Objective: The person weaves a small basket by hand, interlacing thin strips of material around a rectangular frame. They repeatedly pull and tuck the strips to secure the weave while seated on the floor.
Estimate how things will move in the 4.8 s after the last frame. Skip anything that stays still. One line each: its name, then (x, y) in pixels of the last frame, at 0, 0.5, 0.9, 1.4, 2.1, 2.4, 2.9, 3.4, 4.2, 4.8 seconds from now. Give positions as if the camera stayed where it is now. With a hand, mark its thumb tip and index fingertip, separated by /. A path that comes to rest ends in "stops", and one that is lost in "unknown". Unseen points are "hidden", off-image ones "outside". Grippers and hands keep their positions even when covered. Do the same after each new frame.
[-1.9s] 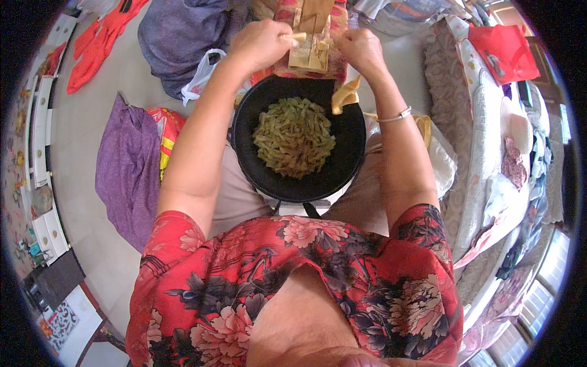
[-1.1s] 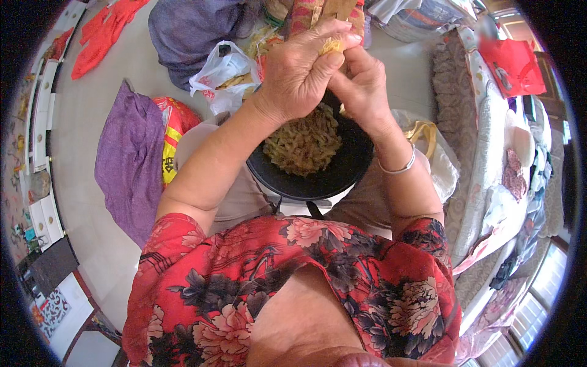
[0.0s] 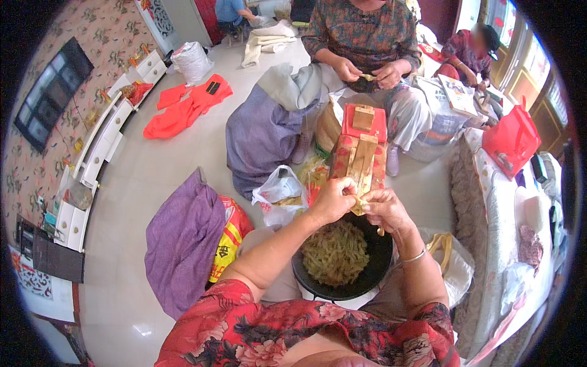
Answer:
long pale yellow strip: (361, 204) (362, 193) (403, 184) (366, 201) (366, 207) (366, 187) (366, 165) (350, 185) (351, 190) (359, 209)
left hand: (353, 196)/(351, 198) (363, 201)/(351, 206) (302, 156)/(291, 172) (352, 192)/(344, 190) (354, 205)/(348, 212) (353, 188)/(351, 183) (353, 165)/(349, 157) (362, 188)/(366, 182) (357, 189)/(363, 176) (348, 191)/(348, 192)
right hand: (364, 205)/(361, 205) (365, 194)/(363, 198) (411, 182)/(409, 187) (375, 195)/(372, 198) (374, 205)/(373, 209) (374, 187)/(377, 192) (372, 164)/(374, 170) (359, 180)/(356, 190) (349, 198)/(350, 187) (358, 199)/(356, 204)

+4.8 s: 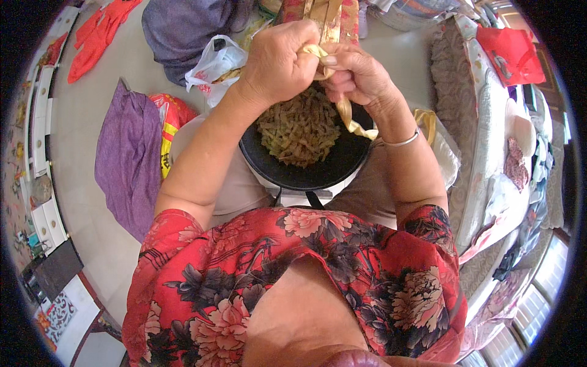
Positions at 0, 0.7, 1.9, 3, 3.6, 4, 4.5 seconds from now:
long pale yellow strip: (327, 70) (325, 55) (335, 58) (285, 42) (314, 28) (336, 65) (328, 66)
left hand: (307, 44)/(307, 46) (302, 45)/(303, 39) (316, 66)/(305, 72) outside (324, 30)/(340, 23) (315, 40)/(317, 40) (311, 45)/(306, 48)
right hand: (324, 55)/(321, 63) (333, 51)/(321, 49) (349, 52)/(350, 56) (299, 49)/(299, 65) (316, 48)/(318, 38) (333, 47)/(332, 63) (339, 59)/(330, 58)

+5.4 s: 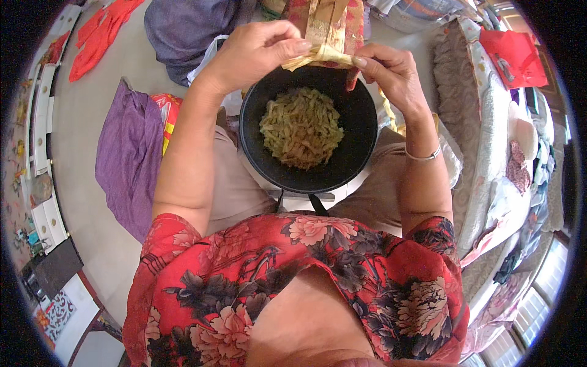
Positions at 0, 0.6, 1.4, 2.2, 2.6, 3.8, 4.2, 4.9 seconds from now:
long pale yellow strip: (334, 57) (342, 20) (309, 39) (331, 32) (335, 54) (345, 55) (344, 60) (343, 63)
left hand: (307, 53)/(300, 48) (316, 20)/(309, 16) outside (314, 42)/(323, 25) (316, 37)/(323, 39) (337, 51)/(340, 32) (333, 50)/(331, 58) (316, 61)/(307, 64)
right hand: (356, 60)/(352, 64) (354, 20)/(356, 23) (315, 40)/(310, 58) (332, 39)/(324, 52) (339, 51)/(345, 66) (352, 44)/(345, 48) (358, 51)/(347, 47) (357, 59)/(359, 73)

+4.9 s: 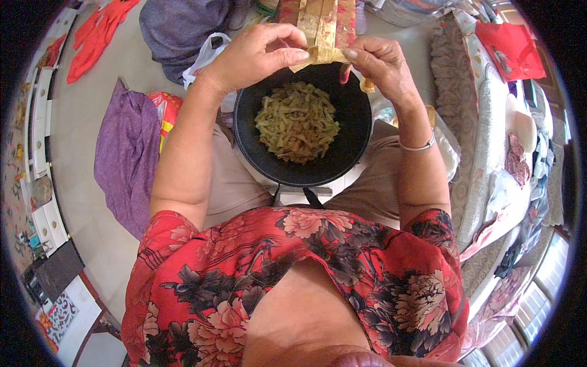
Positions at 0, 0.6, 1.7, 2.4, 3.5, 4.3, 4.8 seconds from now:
long pale yellow strip: (334, 55) (352, 59) (327, 20) (281, 33) (319, 49) (333, 46) (326, 64)
left hand: (306, 53)/(299, 57) (307, 50)/(277, 86) (308, 21)/(295, 19) outside (305, 37)/(303, 42) (315, 42)/(299, 57) (317, 74)/(304, 68)
right hand: (347, 51)/(350, 65) (368, 57)/(363, 65) (340, 18)/(345, 22) (308, 40)/(295, 51) (324, 49)/(320, 42) (353, 42)/(345, 44) (332, 61)/(334, 66)

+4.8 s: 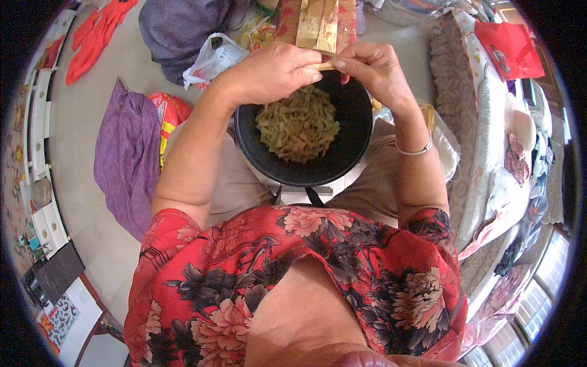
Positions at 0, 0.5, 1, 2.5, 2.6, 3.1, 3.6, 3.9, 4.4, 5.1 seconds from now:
long pale yellow strip: (327, 66) (328, 13) (322, 23) (321, 60) (318, 56) (332, 49) (346, 57) (330, 58) (336, 40) (331, 67)
left hand: (318, 76)/(304, 70) (309, 13)/(301, 8) (319, 37)/(313, 35) (304, 40)/(308, 41) (305, 42)/(307, 45) (317, 50)/(312, 45) (303, 46)/(283, 70) (315, 58)/(307, 35) (314, 44)/(305, 38) (319, 28)/(329, 42)
right hand: (333, 63)/(334, 68) (341, 15)/(344, 18) (331, 25)/(331, 34) (324, 47)/(326, 58) (321, 50)/(319, 52) (340, 44)/(331, 41) (365, 51)/(359, 57) (343, 55)/(341, 62) (348, 38)/(348, 43) (323, 29)/(319, 48)

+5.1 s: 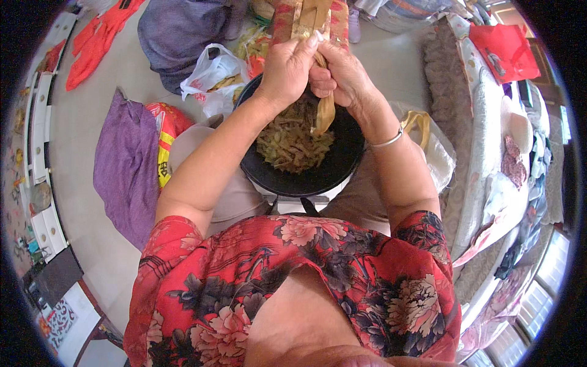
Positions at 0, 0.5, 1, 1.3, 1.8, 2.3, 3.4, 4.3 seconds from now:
long pale yellow strip: (323, 78) (297, 50) (316, 54) (338, 104) (342, 113) (332, 79) (330, 93) (355, 156)
left hand: (311, 39)/(322, 53) (251, 3)/(262, 6) (299, 55)/(311, 43) (306, 49)/(302, 51) (306, 47)/(300, 53) (314, 63)/(303, 67) (306, 98)/(296, 108) (324, 160)/(351, 131)
right hand: (315, 40)/(311, 59) (310, 50)/(300, 62) (313, 52)/(307, 62) (320, 59)/(320, 67) (331, 59)/(323, 58) (328, 56)/(320, 53) (355, 80)/(349, 76) (373, 140)/(347, 158)

